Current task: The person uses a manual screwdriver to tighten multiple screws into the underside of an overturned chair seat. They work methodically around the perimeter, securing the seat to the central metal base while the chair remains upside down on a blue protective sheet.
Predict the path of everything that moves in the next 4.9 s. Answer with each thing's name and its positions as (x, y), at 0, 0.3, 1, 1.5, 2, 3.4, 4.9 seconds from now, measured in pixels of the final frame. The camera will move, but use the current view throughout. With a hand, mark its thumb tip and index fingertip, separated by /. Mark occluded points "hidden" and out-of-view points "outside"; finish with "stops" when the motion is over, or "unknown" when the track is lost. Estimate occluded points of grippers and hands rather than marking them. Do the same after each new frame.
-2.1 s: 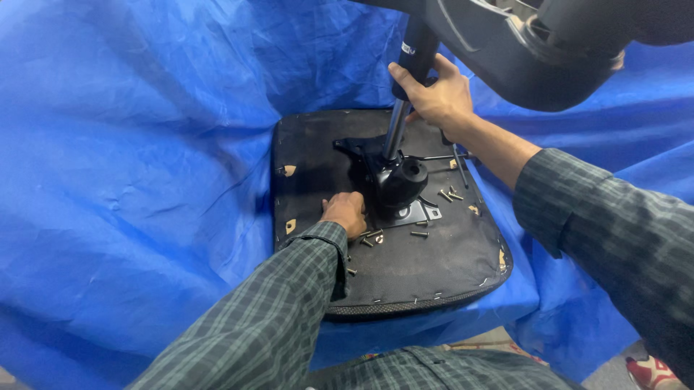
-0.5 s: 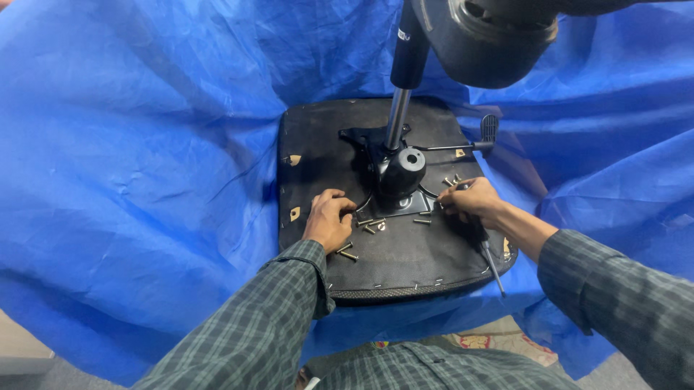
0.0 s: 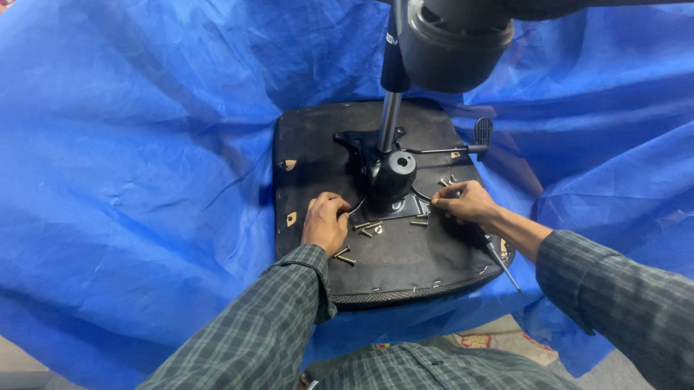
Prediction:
black-handled screwdriver: (488, 243) (490, 243) (487, 242) (486, 244) (485, 241) (442, 238) (329, 185)
left hand: (346, 215)/(347, 210) (343, 214)/(346, 208) (348, 213)/(347, 212) (345, 212)/(346, 211) (345, 212)/(344, 210) (376, 236)/(379, 232) (314, 252)/(313, 242)
right hand: (434, 202)/(436, 203) (434, 205)/(434, 205) (431, 207)/(433, 206) (428, 203)/(430, 201) (431, 202)/(431, 202) (390, 238)/(387, 218) (318, 164)/(314, 140)

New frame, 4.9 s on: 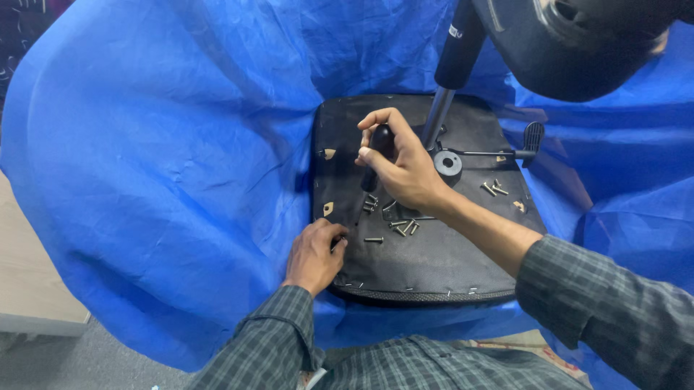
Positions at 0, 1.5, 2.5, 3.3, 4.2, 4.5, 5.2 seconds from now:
black-handled screwdriver: (371, 175) (347, 170) (339, 170) (334, 173) (335, 169) stops
left hand: (344, 241)/(344, 231) (335, 210)/(329, 204) (334, 211)/(330, 206) (333, 214)/(328, 209) (335, 209)/(327, 206) (337, 211)/(325, 208) (342, 214)/(327, 208)
right hand: (362, 153)/(360, 129) (336, 150)/(342, 136) (333, 154)/(327, 112) (327, 152)/(318, 120) (334, 152)/(323, 108) (333, 149)/(330, 105) (337, 147)/(329, 113)

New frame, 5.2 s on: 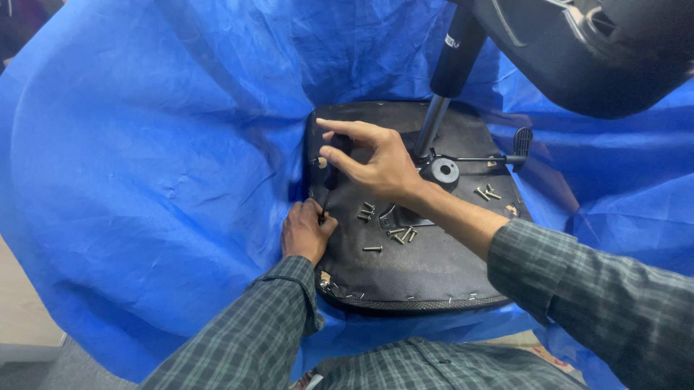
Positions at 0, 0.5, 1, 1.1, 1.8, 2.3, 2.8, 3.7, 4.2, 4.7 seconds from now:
right hand: (328, 154)/(319, 120) (321, 156)/(315, 114) (318, 160)/(305, 120) (318, 164)/(308, 125) (313, 151)/(307, 114) (319, 151)/(313, 118) (320, 153)/(310, 116) (310, 151)/(332, 139) (326, 148)/(319, 120) (323, 135)/(326, 129)

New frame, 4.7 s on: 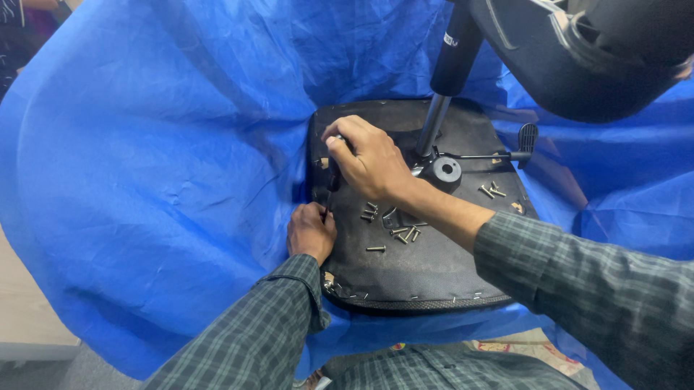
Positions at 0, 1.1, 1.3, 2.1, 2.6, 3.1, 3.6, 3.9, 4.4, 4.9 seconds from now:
right hand: (324, 138)/(327, 132) (311, 152)/(309, 131) (322, 152)/(312, 111) (326, 150)/(310, 119) (304, 161)/(325, 147) (314, 156)/(310, 142) (322, 156)/(318, 124) (334, 160)/(318, 118) (340, 157)/(319, 122) (310, 177)/(300, 150)

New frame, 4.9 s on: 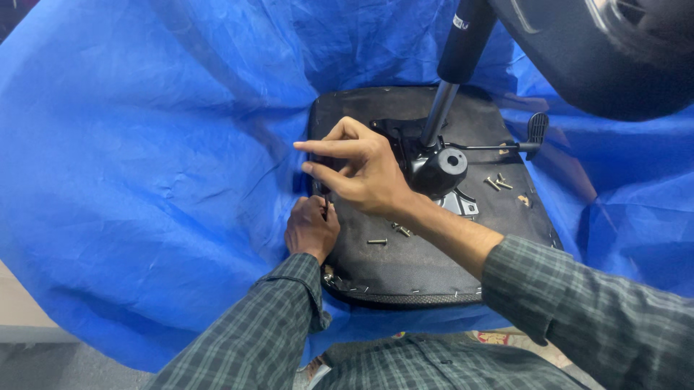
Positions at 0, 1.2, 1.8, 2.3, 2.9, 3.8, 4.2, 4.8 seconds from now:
right hand: (309, 170)/(298, 142) (325, 150)/(318, 108) (326, 144)/(314, 110) (326, 134)/(325, 102) (327, 138)/(322, 114) (322, 155)/(305, 128) (315, 149)/(312, 117) (301, 152)/(302, 111)

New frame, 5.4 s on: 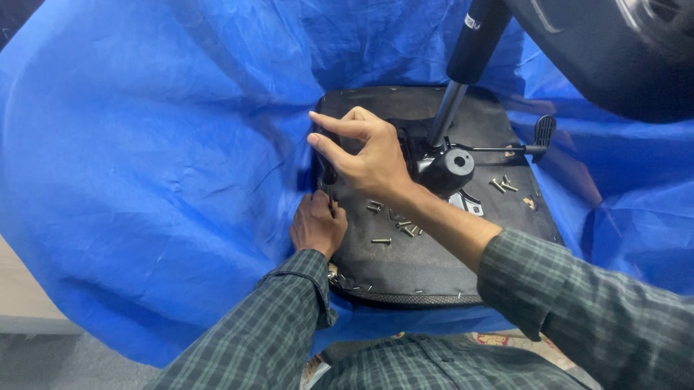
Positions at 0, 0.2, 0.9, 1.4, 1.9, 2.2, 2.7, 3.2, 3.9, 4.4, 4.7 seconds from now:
right hand: (312, 143)/(311, 116) (306, 150)/(321, 128) (311, 143)/(316, 118) (315, 141)/(308, 120) (309, 157)/(293, 125) (314, 156)/(308, 124) (312, 155)/(313, 136) (311, 150)/(324, 133) (311, 137)/(309, 116) (302, 146)/(307, 130) (298, 150)/(330, 133)

